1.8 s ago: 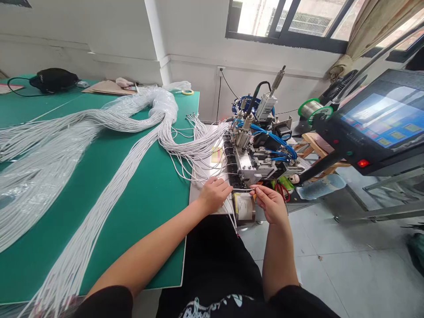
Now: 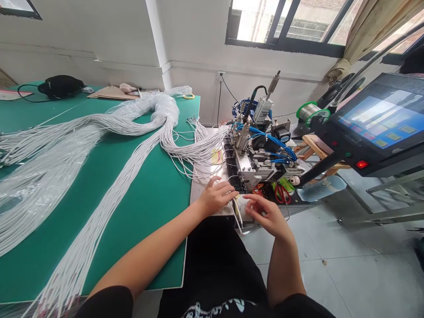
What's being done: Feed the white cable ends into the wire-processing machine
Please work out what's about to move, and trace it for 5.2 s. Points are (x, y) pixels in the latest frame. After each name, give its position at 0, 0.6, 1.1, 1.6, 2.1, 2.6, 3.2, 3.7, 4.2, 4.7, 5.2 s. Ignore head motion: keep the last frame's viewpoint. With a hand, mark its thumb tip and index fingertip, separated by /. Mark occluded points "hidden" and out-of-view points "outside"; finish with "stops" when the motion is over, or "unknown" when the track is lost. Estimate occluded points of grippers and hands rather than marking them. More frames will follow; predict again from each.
white cable: (237, 208) (243, 193) (239, 191) (239, 188) (238, 187) (238, 186) (232, 176) stops
white cable: (235, 215) (233, 214) (232, 212) (230, 213) (230, 212) (230, 214) (229, 212) (226, 214) (222, 214) (236, 202) (242, 195)
left hand: (231, 194)/(237, 194) (231, 193)/(232, 195) (224, 191)/(226, 195) (224, 190)/(233, 190) (221, 191)/(232, 187) (221, 191)/(231, 187) (223, 189)/(227, 185) (226, 188)/(232, 181) (227, 188)/(232, 183) (227, 190)/(234, 186) (234, 195)/(235, 193)
right hand: (247, 210)/(242, 199) (258, 190)/(257, 188) (256, 188)/(250, 186) (249, 188)/(250, 190) (248, 186)/(250, 192) (248, 187)/(250, 193) (257, 187)/(256, 194) (253, 195)/(253, 200) (233, 219)/(223, 211) (238, 209)/(230, 204) (251, 198)/(248, 195)

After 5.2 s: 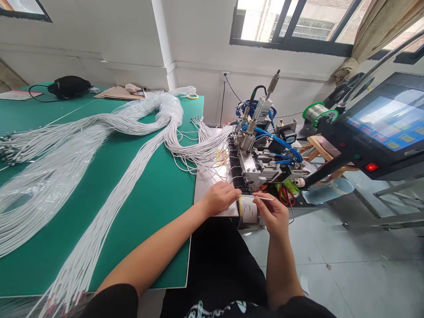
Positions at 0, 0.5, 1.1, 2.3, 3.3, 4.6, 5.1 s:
white cable: (246, 196) (246, 195) (247, 195) (248, 192) (245, 191) (243, 187) (244, 187)
left hand: (238, 196)/(239, 194) (239, 196)/(237, 196) (238, 196)/(236, 196) (238, 195)/(237, 194) (235, 191)/(231, 193) (227, 189)/(235, 188) (229, 189)/(235, 189)
right hand: (256, 199)/(253, 196) (257, 198)/(254, 195) (256, 197)/(253, 194) (265, 192)/(262, 189) (258, 193)/(253, 192) (252, 186)/(254, 194) (252, 187)/(255, 193)

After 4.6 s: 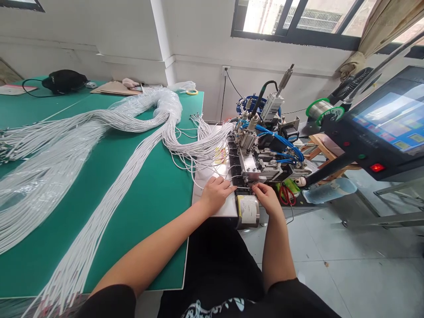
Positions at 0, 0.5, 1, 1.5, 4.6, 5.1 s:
white cable: (242, 188) (241, 188) (235, 178) stops
bunch of white cables with connectors: (206, 146) (206, 146) (206, 146) (206, 146) (198, 109) (191, 119)
left hand: (226, 189)/(235, 188) (228, 189)/(234, 188) (227, 189)/(231, 186) (230, 190)/(234, 188) (201, 90)/(214, 102) (192, 108)/(207, 115)
right hand: (252, 186)/(253, 193) (252, 186)/(255, 193) (267, 187)/(265, 194) (239, 205)/(238, 209) unknown

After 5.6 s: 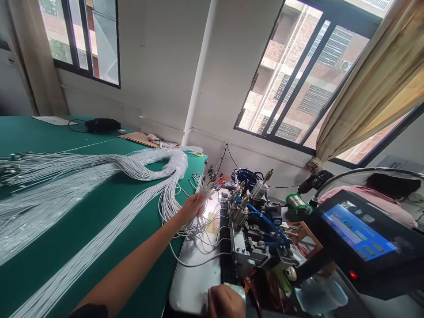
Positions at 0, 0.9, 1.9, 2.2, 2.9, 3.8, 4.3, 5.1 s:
bunch of white cables with connectors: (197, 203) (201, 194) (194, 196) stops
bunch of white cables with stripped ends: (109, 231) (109, 231) (109, 231) (109, 230) (110, 229) outside (195, 283) (198, 274)
left hand: (203, 194)/(211, 200) (211, 193)/(203, 179) (186, 196)/(184, 189) unknown
right hand: (213, 293)/(212, 301) (213, 297)/(210, 303) (211, 302)/(209, 308) (211, 301)/(209, 307) (211, 298)/(209, 300) (190, 282)/(184, 277) (212, 302)/(205, 302) (239, 299)/(238, 302)

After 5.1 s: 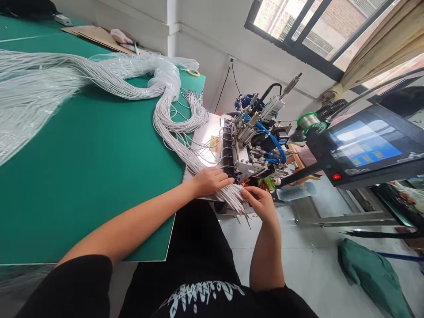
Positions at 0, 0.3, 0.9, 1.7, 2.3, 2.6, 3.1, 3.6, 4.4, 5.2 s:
white cable: (237, 185) (238, 180) (236, 178) (234, 176) (229, 165) stops
white cable: hidden hidden hidden hidden (240, 192) (240, 183) (239, 179) (239, 179) (235, 176) (234, 176)
left hand: (224, 181)/(231, 180) (224, 181)/(230, 178) (222, 177)/(224, 178) (219, 179)/(225, 177) (215, 179)/(225, 176) (218, 179)/(230, 177) (223, 178)/(233, 178) (224, 179)/(231, 181) (218, 179)/(227, 176) (218, 181)/(225, 177)
right hand: (243, 190)/(240, 193) (247, 180)/(245, 182) (247, 178)/(242, 178) (240, 177)/(242, 183) (248, 196)/(247, 198) (248, 185)/(247, 186) (245, 176)/(244, 180) (247, 174)/(246, 179) (242, 178)/(243, 184) (244, 181)/(242, 187)

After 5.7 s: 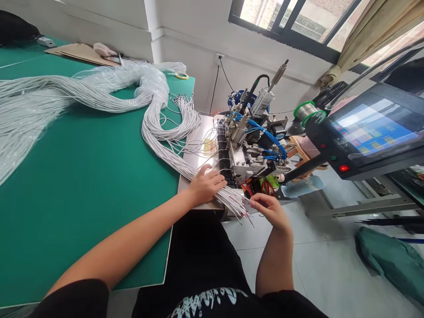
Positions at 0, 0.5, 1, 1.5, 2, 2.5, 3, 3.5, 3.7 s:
white cable: (237, 194) (235, 189) (231, 186) (228, 180) (227, 179) (222, 171) stops
white cable: hidden hidden hidden hidden hidden hidden (233, 194) (234, 184) (233, 184)
right hand: (250, 202)/(251, 205) (249, 189)/(248, 191) (248, 181)/(247, 185) (240, 180)/(241, 186) (239, 180)/(241, 186) (244, 182)/(243, 189) (241, 198)/(242, 199) (244, 182)/(243, 183) (244, 181)/(242, 185)

